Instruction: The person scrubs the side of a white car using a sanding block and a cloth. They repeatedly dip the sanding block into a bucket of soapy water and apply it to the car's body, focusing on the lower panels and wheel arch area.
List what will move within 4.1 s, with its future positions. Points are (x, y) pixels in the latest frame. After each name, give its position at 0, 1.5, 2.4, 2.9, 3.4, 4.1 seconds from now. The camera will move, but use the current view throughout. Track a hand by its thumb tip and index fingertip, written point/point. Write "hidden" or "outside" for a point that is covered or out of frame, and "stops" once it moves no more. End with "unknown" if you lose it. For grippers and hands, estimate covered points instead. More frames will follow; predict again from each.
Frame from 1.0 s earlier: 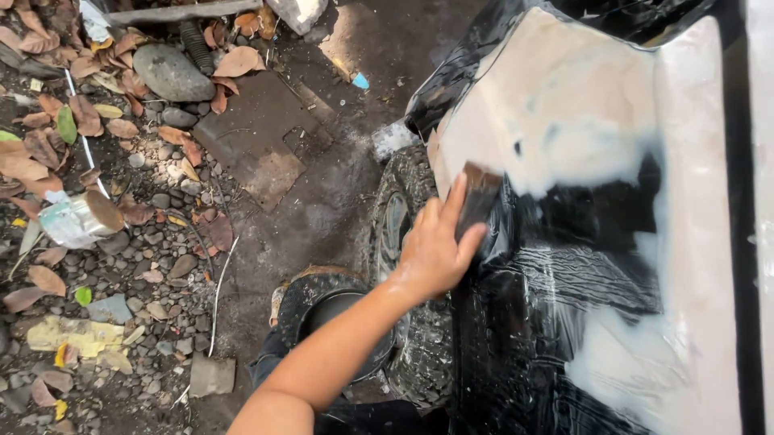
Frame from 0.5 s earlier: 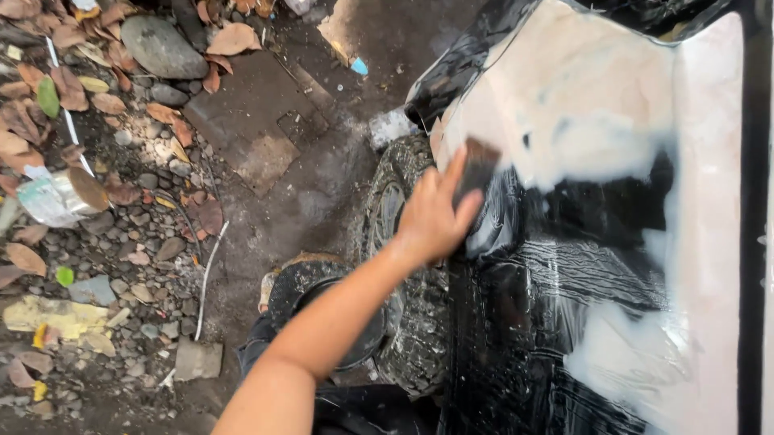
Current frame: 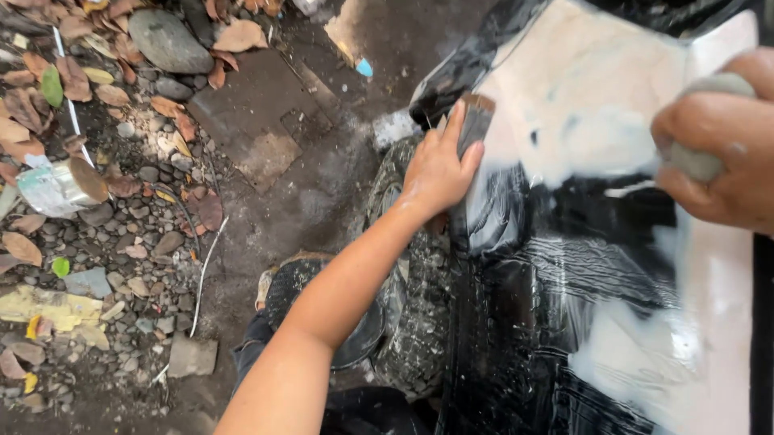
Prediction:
dark sanding block: (474, 124) (515, 169) (525, 170) (511, 129) (512, 79) (527, 256)
grey cloth: (708, 126) (701, 200) (695, 195) (694, 195) (679, 193) (669, 187)
left hand: (480, 146)/(457, 100) (500, 190)/(495, 130) (512, 182)/(511, 122) (506, 148)/(506, 90) (510, 128)/(506, 68) (505, 264)/(502, 206)
right hand: (680, 175)/(673, 145) (706, 212)/(661, 164) (683, 224)/(645, 152) (657, 232)/(636, 162) (656, 233)/(625, 162) (657, 223)/(629, 153)

